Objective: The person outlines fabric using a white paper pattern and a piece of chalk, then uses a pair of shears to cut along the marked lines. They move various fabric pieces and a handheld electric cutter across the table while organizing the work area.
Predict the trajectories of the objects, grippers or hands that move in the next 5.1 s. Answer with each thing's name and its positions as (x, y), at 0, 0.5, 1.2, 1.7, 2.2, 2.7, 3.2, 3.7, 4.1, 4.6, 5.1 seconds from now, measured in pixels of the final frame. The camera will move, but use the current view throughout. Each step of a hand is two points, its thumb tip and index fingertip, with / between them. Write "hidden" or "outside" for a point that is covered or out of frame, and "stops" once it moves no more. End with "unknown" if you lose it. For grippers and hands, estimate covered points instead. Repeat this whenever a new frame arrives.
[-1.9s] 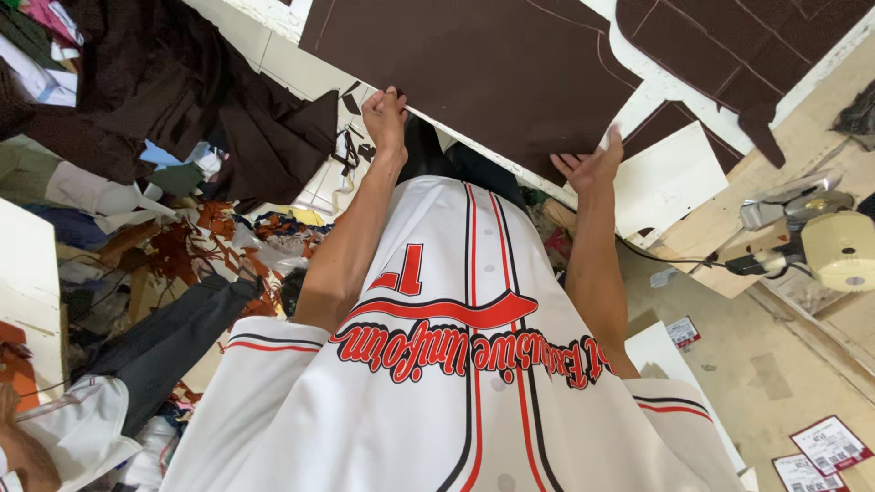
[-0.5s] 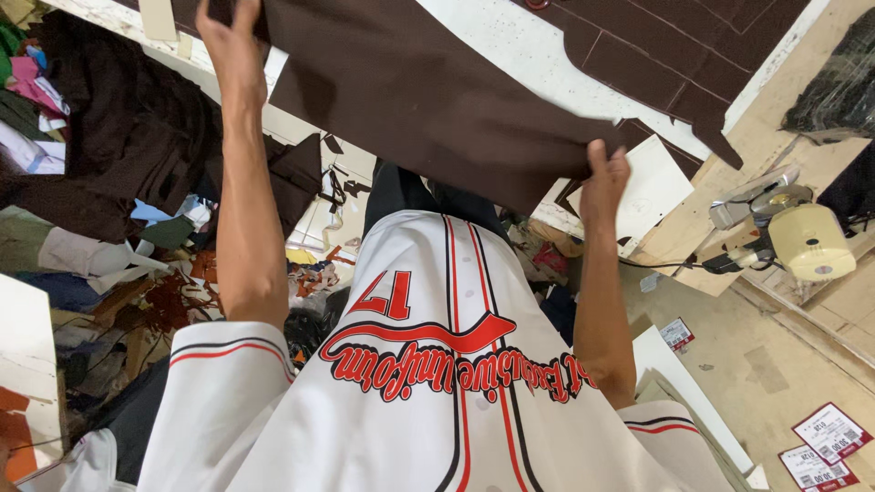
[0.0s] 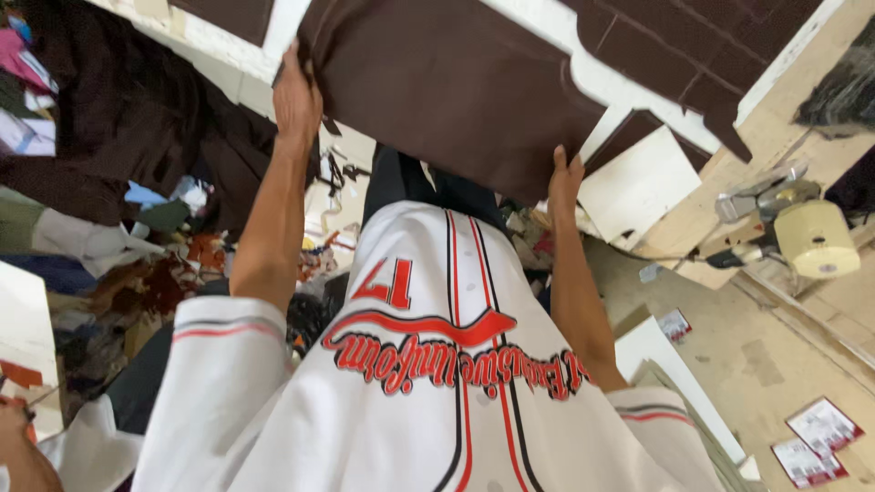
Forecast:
brown fabric panel: (440, 89) (442, 79) (413, 54) (439, 76) (497, 117) stops
red-handled shears: outside outside outside (594, 31) (628, 82) (658, 127) (641, 113) (638, 109) (632, 109) (613, 110) (598, 109)
left hand: (307, 63)/(293, 36) (294, 27)/(289, 18) (294, 26)/(287, 1) (489, 132)/(493, 111) (572, 124)/(570, 91) (573, 121)/(563, 89) (562, 112)/(552, 80) stops
right hand: (556, 143)/(565, 141) (560, 128)/(562, 123) (557, 126)/(567, 140) unknown

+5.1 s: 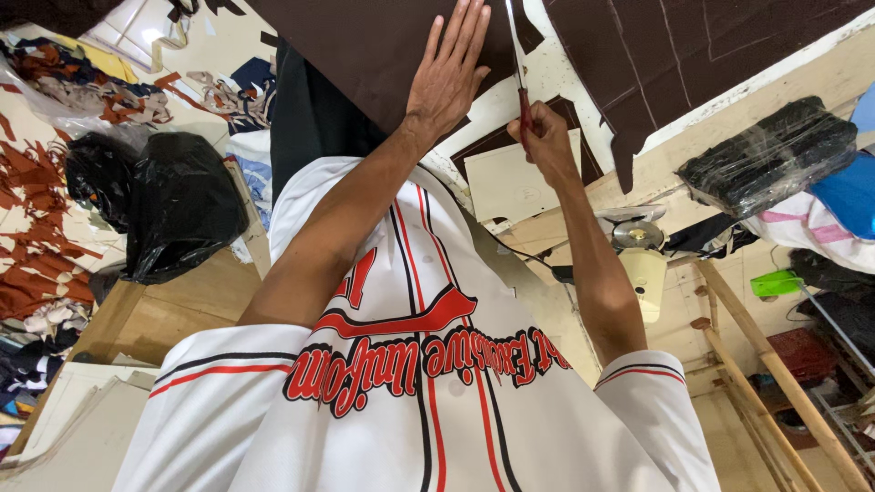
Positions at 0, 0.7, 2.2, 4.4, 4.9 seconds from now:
red-handled shears: (521, 79) (505, 84) (510, 82) (583, 48) (564, 30)
left hand: (489, 62)/(484, 12) (477, 10)/outside (478, 36)/outside unknown
right hand: (506, 119)/(526, 133) (492, 119)/(500, 138) (503, 117)/(500, 136) (586, 90)/(604, 87) (567, 76)/(585, 74)

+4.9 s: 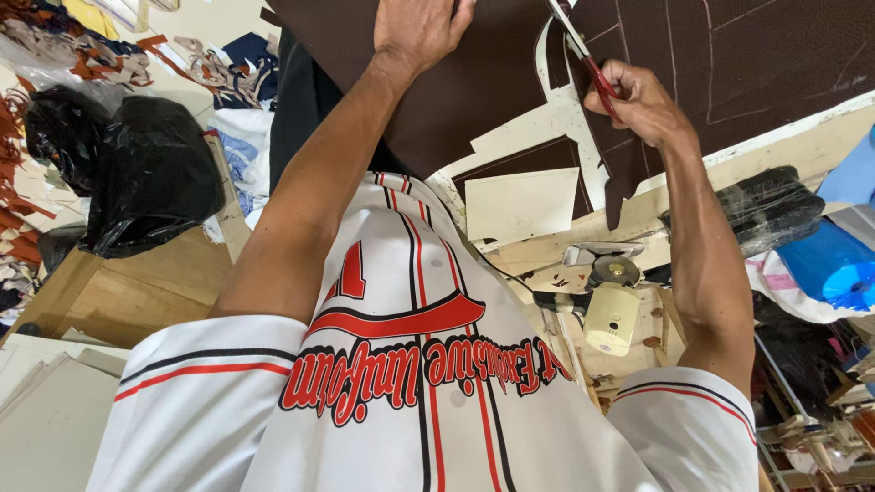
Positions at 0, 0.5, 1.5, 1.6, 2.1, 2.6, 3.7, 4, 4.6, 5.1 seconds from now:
red-handled shears: (582, 52) (572, 38) (550, 7) (549, 4) outside outside outside outside outside outside
left hand: outside/(445, 6) outside outside outside outside outside (497, 8)/outside (500, 11)/outside (496, 21)/outside (493, 31)/outside
right hand: (583, 99)/(600, 100) (572, 90)/(592, 91) (540, 66)/(569, 71) (537, 62)/(565, 64) (521, 48)/(548, 60) (509, 24)/(536, 42) outside outside outside outside

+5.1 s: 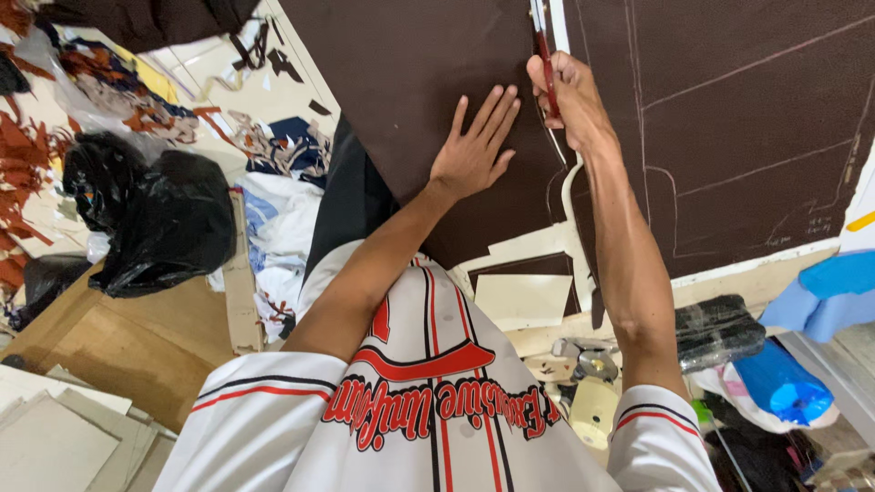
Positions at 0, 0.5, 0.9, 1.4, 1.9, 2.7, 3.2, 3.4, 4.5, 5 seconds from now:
brown fabric panel: (431, 96) (431, 96) (431, 96) (431, 96) (431, 96) (431, 96) (431, 96) (431, 96) (448, 148) (451, 144)
red-handled shears: (540, 30) outside outside outside outside (608, 199) (506, 199) (523, 196) (479, 260) (469, 267)
curved brown fabric offcut: (563, 130) (563, 130) (563, 130) (563, 130) (563, 130) (596, 157) hidden hidden hidden hidden
left hand: (513, 154)/(516, 103) (518, 156)/(520, 105) (520, 158)/(522, 107) (520, 161)/(523, 109) (515, 159)/(518, 109) (553, 93)/(575, 77) outside outside outside outside
right hand: (534, 63)/(548, 86) (533, 30)/(548, 60) (533, 17)/(552, 51) (531, 1)/(552, 38) outside/(546, 31) (570, 226)/(565, 239) (478, 226)/(495, 224) (493, 213)/(511, 221) (452, 255)/(468, 264) (438, 250)/(439, 261)

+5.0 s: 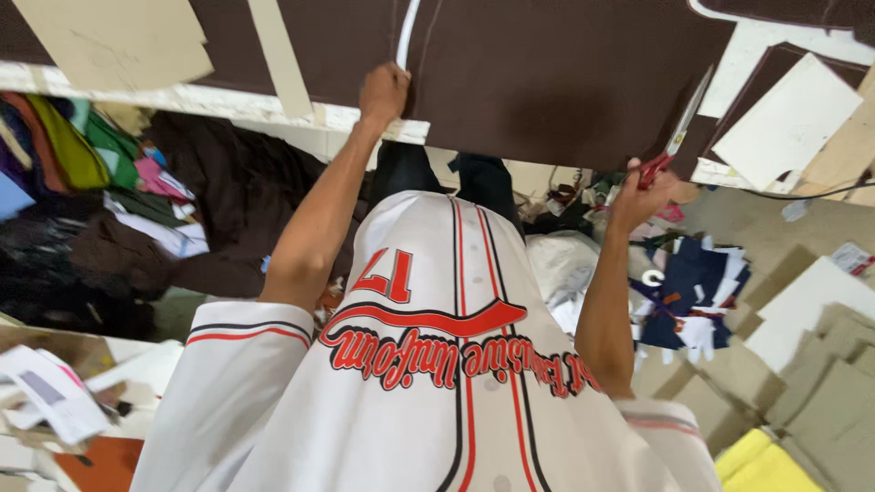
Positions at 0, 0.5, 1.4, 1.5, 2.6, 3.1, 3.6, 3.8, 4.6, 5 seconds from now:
brown fabric panel: (554, 79) (546, 135) stops
red-handled shears: (674, 144) (427, 205) (417, 171) (416, 171) (416, 140) (415, 120) (416, 105) (416, 101) (426, 77) (431, 76)
narrow brown fabric strip: hidden hidden (414, 114) (414, 112) (412, 107) (412, 104) (412, 97) (412, 93) (420, 78) (423, 78)
left hand: (412, 65)/(410, 71) (417, 112)/(412, 110) (421, 123)/(412, 109) (421, 122)/(412, 109) (415, 125)/(409, 114) (412, 128)/(408, 117) (406, 133)/(404, 123) (408, 134)/(407, 123) stops
right hand: (633, 161)/(643, 167) (420, 226)/(420, 236) (409, 191)/(410, 206) (408, 192)/(411, 208) (405, 158)/(407, 174) (407, 137)/(405, 156) (408, 119)/(403, 142) (407, 116)/(402, 140) (421, 85)/(411, 112) (428, 74)/(420, 105)

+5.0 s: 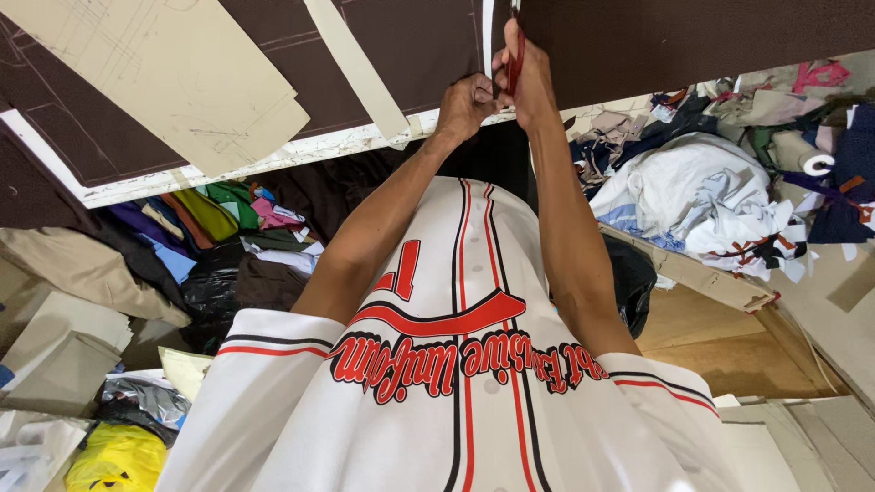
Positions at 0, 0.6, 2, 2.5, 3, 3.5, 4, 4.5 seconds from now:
brown fabric panel: (677, 41) (677, 41) (677, 41) outside outside outside stops
red-handled shears: (517, 27) (523, 19) (668, 92) outside outside outside outside outside
narrow brown fabric strip: (500, 30) (499, 42) (393, 184) hidden hidden hidden hidden hidden
left hand: (501, 102)/(498, 92) (505, 98)/(498, 91) (384, 229)/(382, 220) (640, 72)/(641, 34) (660, 48)/outside (661, 29)/outside outside outside
right hand: (515, 28)/(509, 65) (517, 1)/(517, 40) (613, 124)/(608, 130) (785, 43)/(811, 19) outside outside outside outside

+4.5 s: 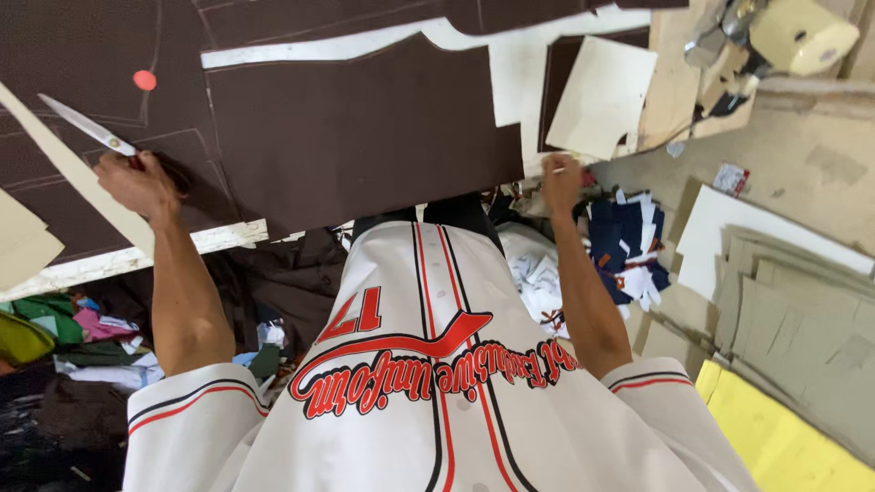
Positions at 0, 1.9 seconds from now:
red-handled shears: (120, 145) (260, 182)
left hand: (141, 150)/(112, 142) (474, 27)/(487, 16)
right hand: (542, 148)/(547, 149) (647, 153)/(646, 153)

